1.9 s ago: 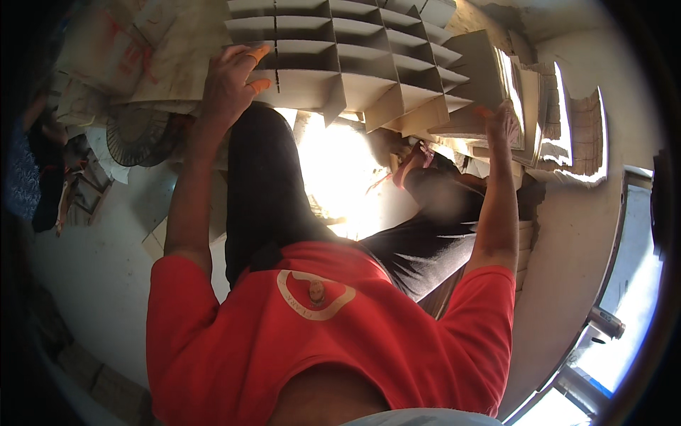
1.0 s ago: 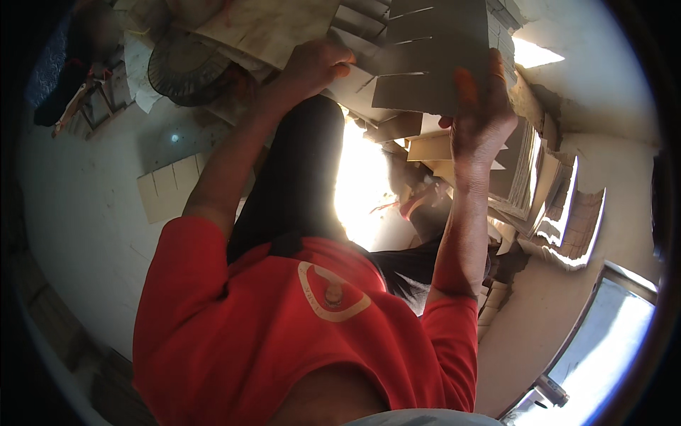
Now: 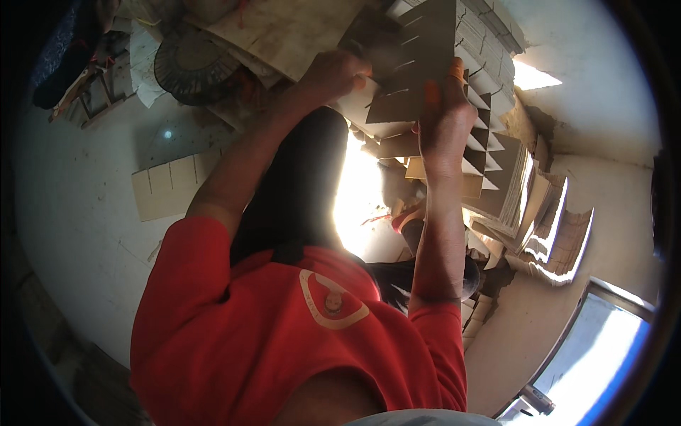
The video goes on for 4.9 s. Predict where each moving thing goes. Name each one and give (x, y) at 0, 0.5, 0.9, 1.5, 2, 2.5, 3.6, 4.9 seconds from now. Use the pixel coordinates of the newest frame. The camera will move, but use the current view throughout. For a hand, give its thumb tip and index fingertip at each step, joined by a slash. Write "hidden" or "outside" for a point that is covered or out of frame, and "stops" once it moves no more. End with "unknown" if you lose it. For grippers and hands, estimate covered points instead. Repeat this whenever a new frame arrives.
cardboard divider grid: (415, 91) (423, 100) (422, 102) (420, 104) (419, 101) (412, 94) (399, 94) (385, 104)
short slotted cardboard sheet: (417, 66) (402, 66) (401, 68) (390, 72) (396, 68) (392, 56) (385, 60) hidden
left hand: (361, 85)/(364, 74) (361, 82)/(364, 73) (361, 82)/(367, 73) (352, 98)/(355, 89) (369, 63)/(369, 53) (367, 9)/(363, 2) (344, 84)/(346, 78) (360, 73)/(372, 65)
right hand: (435, 85)/(447, 63) (409, 89)/(418, 69) (410, 84)/(415, 74) (393, 99)/(399, 73) (405, 90)/(422, 63) (398, 99)/(420, 64) (390, 88)/(393, 64) (413, 127)/(426, 125)

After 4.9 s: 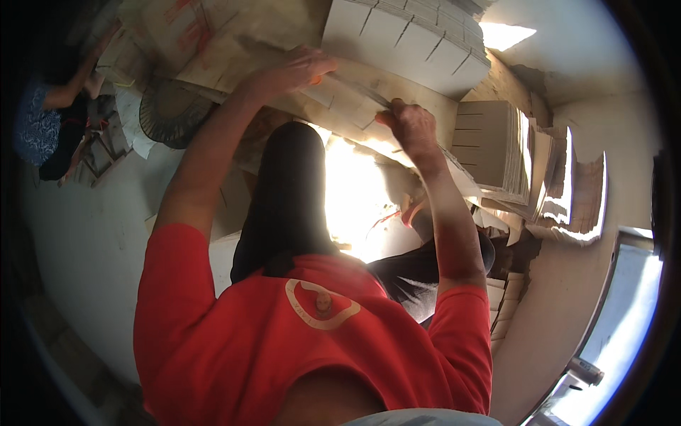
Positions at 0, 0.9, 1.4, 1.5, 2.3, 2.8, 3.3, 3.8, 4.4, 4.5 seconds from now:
cardboard divider grid: (346, 104) (231, 53) (237, 57) stops
stack of short slotted cardboard sheets: (495, 149) (495, 149) (495, 149) (495, 149) (507, 157) (516, 159) (514, 151) (519, 146) (525, 143) (525, 143)
short slotted cardboard sheet: hidden (479, 143) (479, 143) (479, 143) (478, 142) (491, 151) (490, 145) (496, 142) (521, 114) (523, 111)
left hand: (318, 81)/(327, 70) (243, 79)/(238, 74) (336, 81)/(325, 73) (370, 101)/(365, 90) (472, 156)/(457, 139) (485, 171)/(482, 143) (478, 162)/(472, 143) (443, 90)/(446, 76) (430, 43)/(437, 40) (436, 45)/(441, 44)
right hand: (382, 118)/(395, 113) (490, 169)/(504, 169) (495, 169)/(507, 169) (495, 168)/(505, 168) (536, 192)/(547, 206) (544, 180)/(546, 185) (508, 168)/(513, 167) (517, 163)/(517, 161) (530, 144)/(533, 153) (529, 140)/(534, 143)

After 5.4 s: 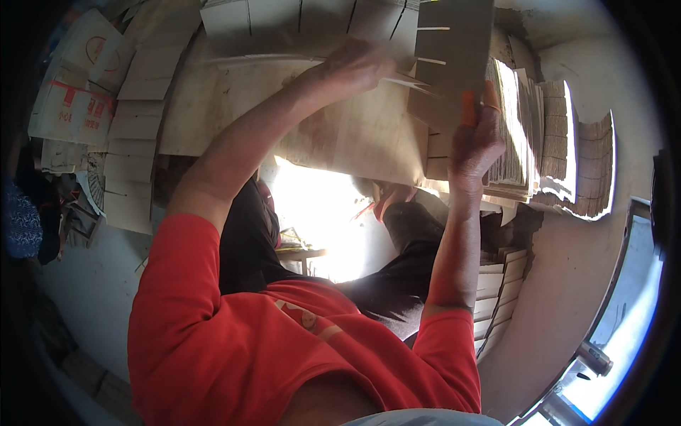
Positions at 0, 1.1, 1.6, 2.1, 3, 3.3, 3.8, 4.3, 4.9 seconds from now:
short slotted cardboard sheet: (452, 62) (460, 46) (460, 45) (455, 50) (445, 48) (441, 41) (445, 46) (432, 50) (432, 56)
long slotted cardboard strip: (314, 64) (345, 114) (343, 118) (343, 122) (340, 121) (337, 128) (343, 151) (337, 147) (335, 151)
long slotted cardboard strip: (309, 27) (295, 27) (295, 35) (292, 41) (317, 89) (336, 96) (340, 111) (335, 113) (333, 118)
long slotted cardboard strip: hidden hidden hidden hidden (304, 30) (282, 30) (290, 42) (296, 46) (296, 42)
left hand: (375, 69)/(375, 71) (376, 7)/outside (372, 19)/(376, 15) (366, 33)/(374, 31) (400, 98)/(399, 82) (370, 18)/(365, 9) (360, 28)/(362, 27) (376, 43)/(374, 42) (373, 46)/(375, 48)
right hand: (472, 97)/(486, 84) (453, 110)/(462, 100) (453, 107)/(469, 94) (456, 108)/(471, 91) (436, 113)/(450, 99) (437, 113)/(447, 101) (443, 117)/(457, 101) (438, 119)/(448, 105) (434, 125)/(445, 105)

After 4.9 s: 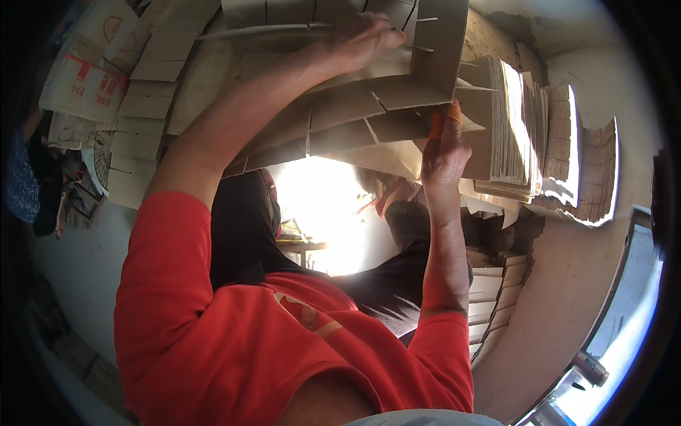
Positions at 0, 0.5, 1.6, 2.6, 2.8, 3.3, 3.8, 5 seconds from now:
short slotted cardboard sheet: (438, 51) (433, 54) (436, 55) (436, 53) (435, 55) (429, 65) (425, 77) (422, 84)
long slotted cardboard strip: (309, 32) (307, 40) (343, 72) (348, 74) (349, 75) (347, 87) (342, 86) (333, 84)
long slotted cardboard strip: (309, 11) (309, 11) (330, 29) (305, 29) (305, 30) (303, 32) (305, 39) (301, 38)
left hand: (382, 40)/(384, 42) (380, 40)/(381, 42) (385, 13)/outside (371, 16)/(378, 16) (371, 18)/(378, 17) (377, 29)/(384, 26) (370, 37)/(382, 25) (367, 37)/(367, 35)
right hand: (439, 117)/(450, 98) (438, 119)/(450, 101) (439, 120)/(446, 113) (443, 122)/(456, 101) (444, 124)/(458, 101) (439, 131)/(450, 108) (442, 136)/(451, 99) (442, 132)/(451, 95)

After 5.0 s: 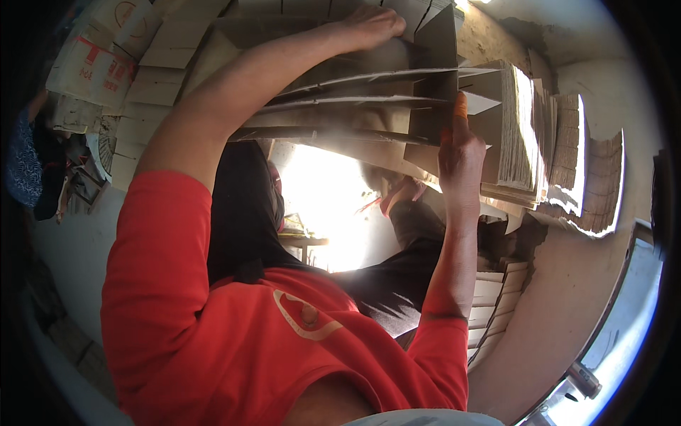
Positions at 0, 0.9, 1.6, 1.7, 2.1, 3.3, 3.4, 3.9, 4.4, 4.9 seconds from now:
short slotted cardboard sheet: (434, 83) (428, 84) (425, 85) (424, 87) (424, 88) (424, 84) (424, 86) (425, 88) (432, 116) (432, 116)
long slotted cardboard strip: (340, 136) (332, 137) (311, 138) (311, 140) (310, 144) (312, 140) (312, 147) (317, 131) (326, 129) (326, 129)
long slotted cardboard strip: (343, 101) (336, 105) (312, 80) (311, 81) (310, 80) (312, 87) (311, 91) (324, 96) (334, 97) (334, 97)
long slotted cardboard strip: (346, 78) (338, 79) (323, 58) (315, 60) (314, 57) (320, 67) (319, 66) (330, 69) (344, 65) (343, 67)
long slotted cardboard strip: (314, 32) (315, 35) (382, 36) (382, 43) (324, 35) (345, 51) (342, 52) (356, 57) (345, 42) (345, 42)
short slotted cardboard sheet: (484, 128) (484, 128) (484, 128) (484, 128) (484, 128) (484, 128) (484, 128) (484, 128) (480, 110) (489, 117)
left hand: (381, 34)/(381, 32) (379, 36)/(377, 35) (343, 39)/(339, 33) (344, 54)/(341, 42) (378, 47)/(381, 31) (385, 35)/(375, 35) (384, 36)/(376, 34) (389, 39)/(383, 32) (310, 81)/(311, 58) (303, 64)/(315, 47)
right hand: (453, 133)/(463, 96) (446, 136)/(456, 99) (449, 144)/(453, 105) (449, 152)/(451, 110) (446, 156)/(451, 118) (453, 152)/(454, 119) (450, 154)/(456, 123) (456, 141)/(447, 103) (493, 142)/(502, 129) (498, 150)/(513, 147)

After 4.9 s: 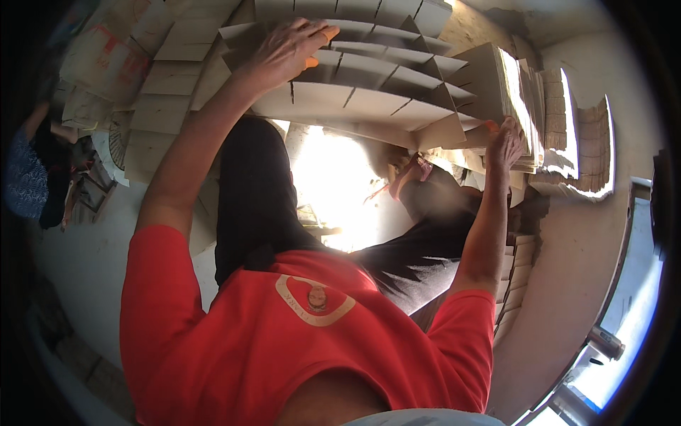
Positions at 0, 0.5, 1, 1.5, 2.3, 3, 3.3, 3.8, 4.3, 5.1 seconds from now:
long slotted cardboard strip: (346, 104) (346, 104) (346, 104) (346, 104) (343, 111) (325, 106) stops
long slotted cardboard strip: (351, 72) (351, 72) (351, 72) (348, 79) (308, 81) stops
long slotted cardboard strip: (356, 50) (359, 56) (360, 57) (360, 57) (360, 57) (348, 54) (348, 59) (333, 51) stops
long slotted cardboard strip: (360, 32) (360, 32) (360, 34) (294, 30) (294, 30) (294, 30) (294, 30) (298, 23) (300, 25) (295, 26)
short slotted cardboard sheet: (482, 94) (548, 82) (499, 81) (451, 81) (441, 74) (418, 71) (417, 68) (404, 61) (399, 57) (391, 58)
left hand: (320, 49)/(331, 35) (350, 57)/(352, 51) (368, 38)/(369, 27) (332, 73)/(337, 62) (354, 102)/(360, 95) (347, 48)/(350, 38) (342, 48)/(347, 43) (352, 29)/(351, 18) (353, 16)/(346, 13) (347, 11)/(353, 11)
right hand: (494, 122)/(507, 118) (551, 124)/(565, 125) (530, 120)/(545, 105) (497, 109)/(508, 83) (490, 100)/(504, 75) (463, 106)/(478, 78) (462, 106)/(479, 75) (454, 101)/(470, 66) (444, 90)/(450, 54) (428, 89)/(430, 48)

